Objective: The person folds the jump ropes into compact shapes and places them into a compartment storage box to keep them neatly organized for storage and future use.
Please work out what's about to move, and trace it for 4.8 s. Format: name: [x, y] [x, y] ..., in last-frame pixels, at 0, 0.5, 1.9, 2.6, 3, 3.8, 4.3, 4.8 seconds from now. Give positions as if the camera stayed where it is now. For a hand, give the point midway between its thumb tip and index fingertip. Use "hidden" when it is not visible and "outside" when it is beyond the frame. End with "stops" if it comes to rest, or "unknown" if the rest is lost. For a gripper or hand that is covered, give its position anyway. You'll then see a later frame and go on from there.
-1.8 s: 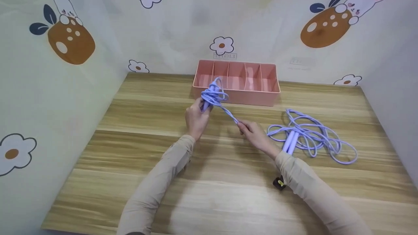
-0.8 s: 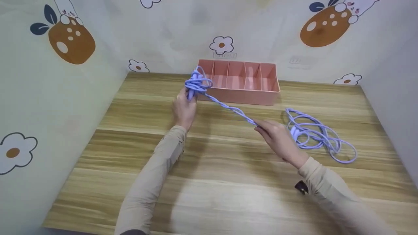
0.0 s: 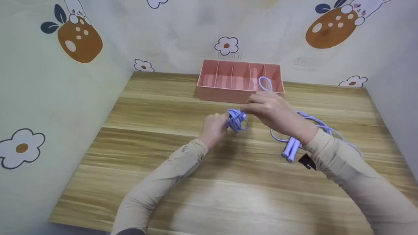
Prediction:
lavender jump rope: [236, 120] [259, 132] [227, 103] [216, 97] [219, 100] [252, 131] [264, 143] [258, 128]
left hand: [222, 125] [244, 137] [216, 109] [207, 103] [209, 105] [240, 131] [253, 142] [244, 130]
right hand: [241, 112] [249, 94] [247, 122] [259, 130] [266, 136] [256, 117] [258, 108] [254, 125]

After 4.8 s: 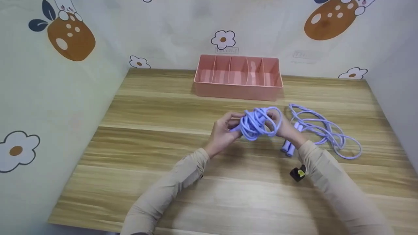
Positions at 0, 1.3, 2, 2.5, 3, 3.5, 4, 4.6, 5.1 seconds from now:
lavender jump rope: [256, 124] [241, 117] [242, 118] [242, 117] [233, 110] [231, 112] [236, 116] [240, 124] [242, 126]
left hand: [242, 126] [229, 124] [229, 126] [228, 126] [224, 119] [221, 121] [225, 123] [228, 126] [231, 128]
right hand: [252, 121] [266, 106] [262, 108] [257, 112] [246, 124] [252, 122] [259, 110] [256, 112] [260, 113]

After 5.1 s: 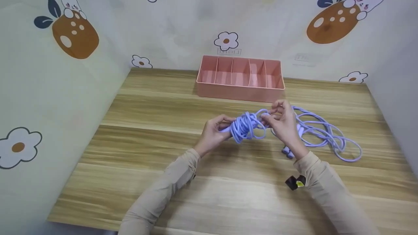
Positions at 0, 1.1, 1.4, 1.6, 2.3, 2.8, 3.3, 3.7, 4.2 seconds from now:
lavender jump rope: [245, 127] [248, 135] [249, 138] [249, 133] [242, 113] [235, 109] [241, 105] [245, 100] [245, 99]
left hand: [234, 129] [237, 136] [237, 138] [237, 135] [230, 121] [225, 116] [229, 112] [232, 110] [234, 111]
right hand: [263, 114] [263, 129] [261, 129] [260, 123] [248, 115] [232, 126] [232, 124] [241, 118] [244, 114]

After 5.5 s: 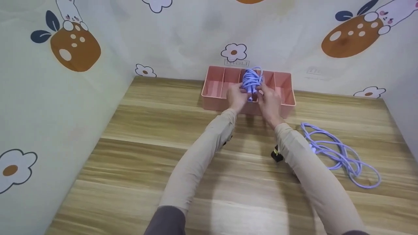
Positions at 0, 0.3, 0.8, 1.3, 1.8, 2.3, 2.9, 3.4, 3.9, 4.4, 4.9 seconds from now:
left hand: [245, 91] [244, 93] [244, 92] [241, 89] [236, 109] [235, 123] unknown
right hand: [255, 91] [254, 91] [249, 94] [255, 94] [271, 113] [292, 129] [320, 146] [348, 158] [351, 167] [352, 170] [347, 170]

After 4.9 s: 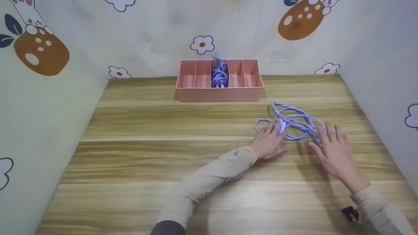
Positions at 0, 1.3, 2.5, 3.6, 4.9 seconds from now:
lavender jump rope: [292, 124] [291, 122] [286, 120] [274, 100] [268, 123]
left hand: [286, 140] [274, 135] [258, 122] [238, 91] [253, 132]
right hand: [311, 135] [304, 140] [296, 139] [294, 115] [281, 108]

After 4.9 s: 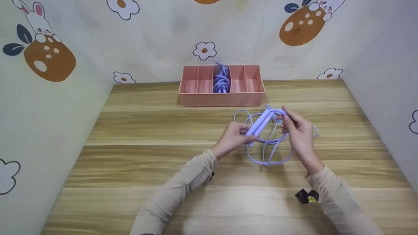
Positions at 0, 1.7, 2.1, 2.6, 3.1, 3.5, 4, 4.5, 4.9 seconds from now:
lavender jump rope: [268, 129] [272, 149] [266, 140] [258, 117] [260, 114] [267, 114] [266, 120] [262, 129] [270, 134]
left hand: [255, 137] [257, 167] [248, 162] [242, 125] [245, 117] [254, 122] [248, 133] [246, 139] [251, 137]

